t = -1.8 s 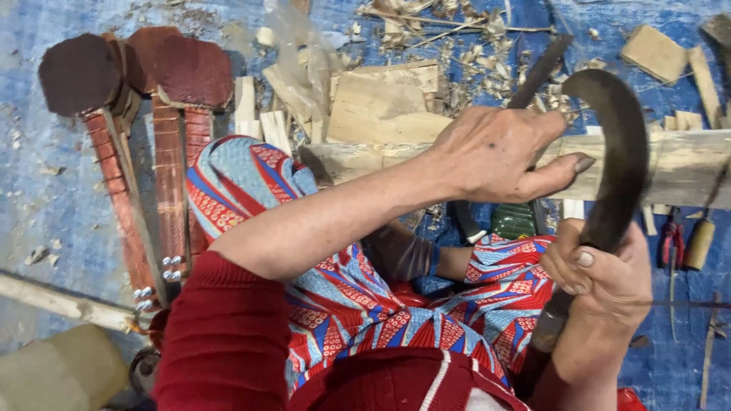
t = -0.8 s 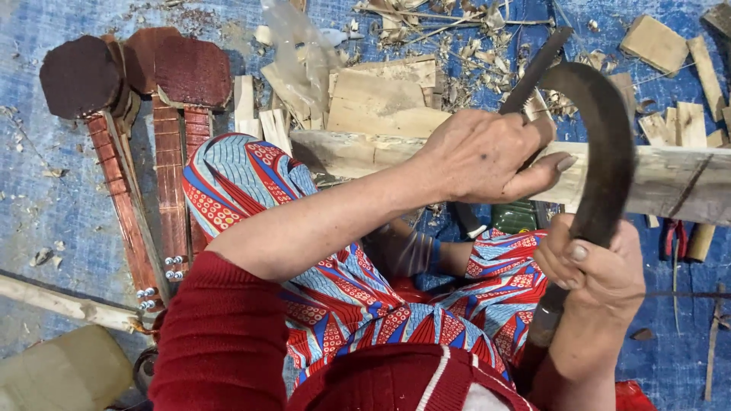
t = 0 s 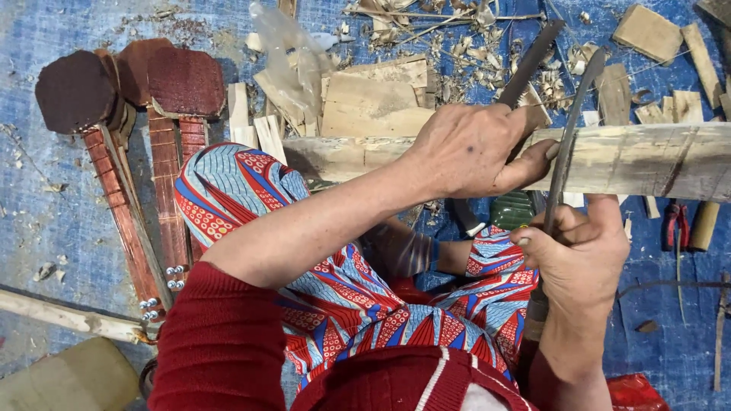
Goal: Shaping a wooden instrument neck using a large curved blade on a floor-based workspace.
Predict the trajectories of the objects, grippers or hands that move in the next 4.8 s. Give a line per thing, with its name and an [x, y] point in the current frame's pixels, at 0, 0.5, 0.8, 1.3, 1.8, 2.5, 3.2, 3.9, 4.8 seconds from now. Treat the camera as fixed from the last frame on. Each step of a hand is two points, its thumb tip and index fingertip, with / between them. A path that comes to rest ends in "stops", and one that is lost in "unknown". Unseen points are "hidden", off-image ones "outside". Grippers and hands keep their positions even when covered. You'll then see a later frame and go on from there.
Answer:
pale wooden instrument neck: [537, 163] [539, 165] [541, 165] [541, 168] [541, 170] [543, 172] [546, 169] [552, 174] [560, 147]
large curved blade with long handle: [551, 223] [551, 224] [552, 227] [551, 226] [549, 226] [557, 227] [554, 223] [565, 225] [634, 252]
left hand: [543, 147]/[518, 126] [544, 148]/[527, 129] [545, 148]/[525, 130] [549, 153]/[531, 131] [545, 157]/[519, 145] [555, 163]/[518, 155] [547, 161]/[521, 147] [562, 165]/[519, 161] [571, 135]/[533, 133]
right hand: [518, 234]/[571, 200] [525, 239]/[564, 184] [534, 241]/[565, 193] [539, 241]/[568, 191] [541, 240]/[574, 205] [553, 223]/[578, 201] [550, 229]/[591, 210] [561, 216]/[580, 202] [661, 278]/[614, 179]

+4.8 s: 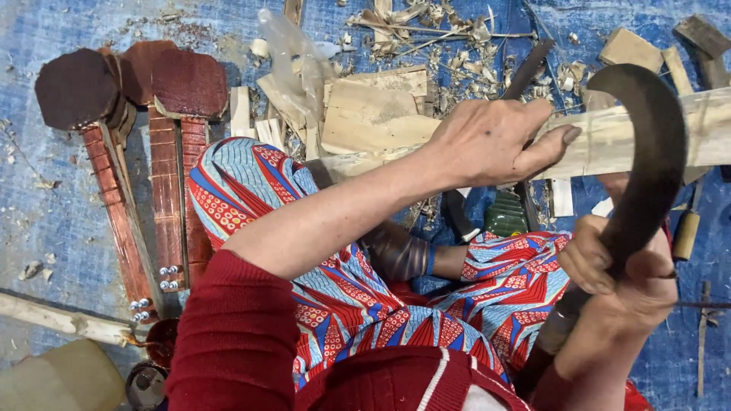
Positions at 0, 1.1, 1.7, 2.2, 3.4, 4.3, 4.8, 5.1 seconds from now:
pale wooden instrument neck: [551, 146] [547, 156] [541, 166] [540, 173] [540, 164] [540, 166] [539, 167] [541, 172]
large curved blade with long handle: [623, 240] [596, 214] [590, 214] [590, 218] [548, 220] stops
left hand: [561, 135]/[525, 134] [569, 145]/[534, 130] [554, 155]/[519, 148] [554, 161]/[523, 151] [550, 156]/[516, 145] [560, 161]/[522, 143] stops
right hand: [648, 261]/[602, 174] [586, 234]/[577, 219] [568, 235]/[567, 171] [573, 235]/[565, 184] [543, 236]/[574, 193] [549, 238]/[590, 249] [543, 237]/[558, 218] [548, 240]/[588, 245]

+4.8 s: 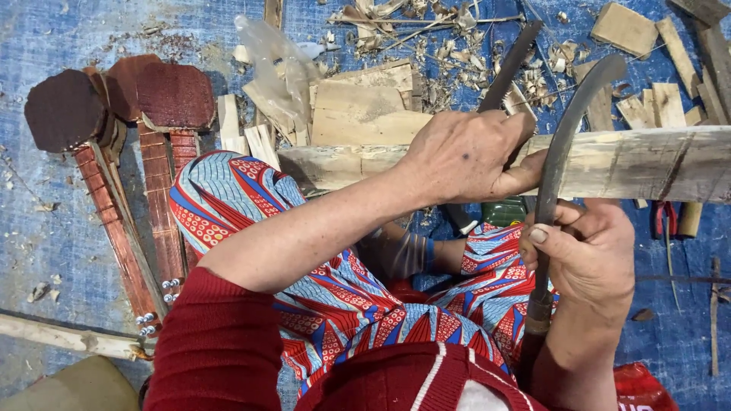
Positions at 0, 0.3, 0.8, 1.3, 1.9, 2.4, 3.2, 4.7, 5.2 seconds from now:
pale wooden instrument neck: [530, 168] [532, 172] [537, 177] [533, 175] [536, 177] [535, 161] [537, 168] outside outside
large curved blade with long handle: [544, 223] [546, 224] [559, 222] [553, 222] [551, 222] [591, 238] [578, 227] [487, 181] [447, 209]
left hand: [546, 160]/[507, 140] [549, 165]/[510, 144] [546, 171]/[510, 160] [541, 171]/[510, 154] [556, 169]/[521, 152] [551, 153]/[507, 146] [554, 160]/[513, 151] outside outside
right hand: [539, 237]/[554, 216] [544, 240]/[585, 244] [552, 234]/[568, 200] [544, 213]/[565, 198] [546, 218]/[578, 191] [615, 256]/[580, 210] [573, 245]/[572, 202] [462, 128]/[495, 98] [446, 145]/[455, 133]

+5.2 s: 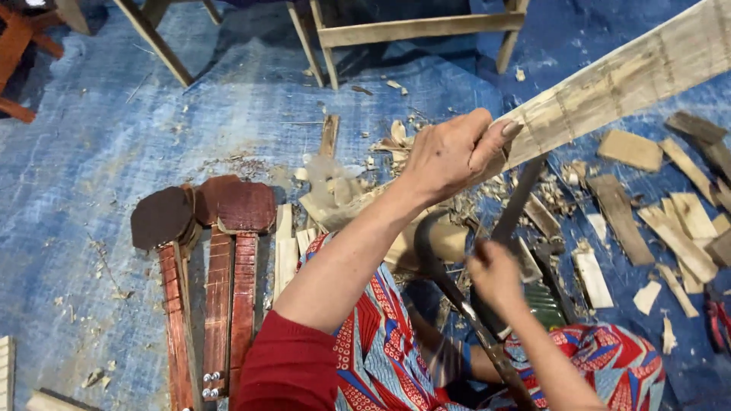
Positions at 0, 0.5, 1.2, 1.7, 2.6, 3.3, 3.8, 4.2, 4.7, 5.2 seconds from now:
pale wooden instrument neck: [514, 137] [564, 178] [562, 189] [556, 189] [552, 194] [529, 159] [498, 140] [527, 184] [510, 212] [514, 215]
large curved blade with long handle: [457, 299] [457, 299] [457, 299] [457, 299] [457, 299] [485, 297] [680, 312] [547, 294] [537, 280] [542, 279]
left hand: [507, 131]/[477, 142] [553, 178]/[519, 178] [553, 189]/[519, 187] [543, 188]/[510, 191] [543, 187]/[544, 173] [513, 156]/[517, 140] [489, 138]/[492, 123] [513, 181]/[514, 157] [522, 203]/[517, 188] [522, 206]/[522, 190]
right hand: [467, 262]/[474, 252] [577, 211]/[568, 204] [577, 218]/[574, 214] [578, 220]/[576, 208] [562, 208]/[556, 223] [489, 306]/[481, 303] [717, 304]/[677, 275] [545, 310]/[548, 266] [529, 299]/[559, 223] [536, 293]/[563, 243]

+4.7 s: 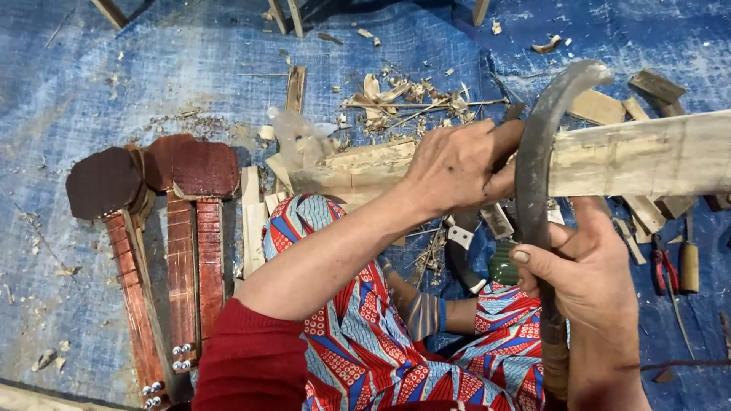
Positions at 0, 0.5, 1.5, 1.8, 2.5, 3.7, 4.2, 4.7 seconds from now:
pale wooden instrument neck: [509, 169] [513, 173] [543, 191] [546, 189] [533, 185] [537, 188] [525, 177] [526, 181]
large curved blade with long handle: [537, 242] [541, 241] [564, 234] [595, 241] [578, 226] [571, 228] [621, 238] [582, 240]
left hand: [525, 158]/[518, 142] [524, 162]/[522, 145] [548, 182]/[540, 162] [556, 181]/[537, 166] [554, 172]/[540, 141] [546, 177]/[536, 155] [531, 163]/[519, 146] [526, 167]/[509, 160]
right hand: [523, 261]/[556, 181] [528, 254]/[558, 202] [556, 234]/[563, 231] [609, 241]/[573, 199] [579, 242]/[561, 215] [566, 238]/[562, 233] [641, 251]/[645, 260] [584, 252]/[594, 206]

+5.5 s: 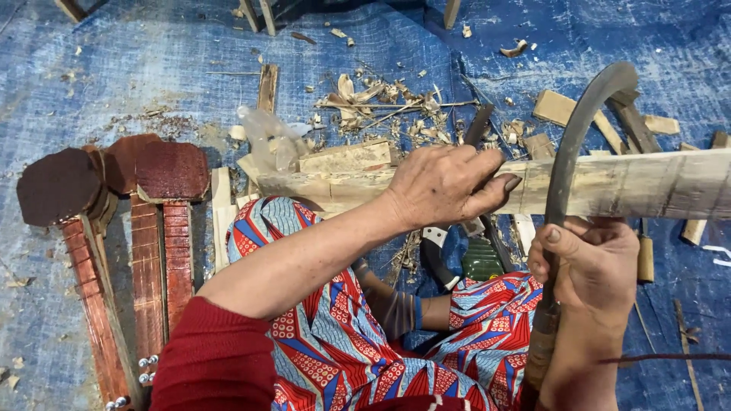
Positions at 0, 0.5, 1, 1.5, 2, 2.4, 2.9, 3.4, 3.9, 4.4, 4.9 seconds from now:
pale wooden instrument neck: [507, 187] [514, 194] [504, 194] [505, 198] [501, 202] [495, 191] [495, 195] [492, 197] [491, 200] [468, 202] [464, 205]
large curved blade with long handle: [553, 234] [582, 242] [577, 231] [579, 240] [563, 240] [593, 248] [588, 246] [582, 245] [575, 247] [546, 244] [542, 243]
left hand: [508, 174]/[479, 175] [521, 184]/[492, 176] [509, 181]/[484, 172] [512, 185]/[490, 177] [504, 184]/[480, 183] [498, 177]/[478, 173] [492, 181]/[473, 177] [493, 183]/[471, 180] [492, 185]/[469, 182] [492, 229]/[493, 171] [480, 230]/[493, 179]
right hand: [551, 234]/[565, 220] [596, 238]/[575, 232] [593, 231]/[563, 206] [607, 241]/[551, 196] [592, 240]/[533, 198] [619, 250]/[604, 236] [609, 251]/[578, 219] [599, 250]/[576, 207] [585, 252]/[578, 217] [549, 241]/[547, 226] [544, 231]/[545, 238]

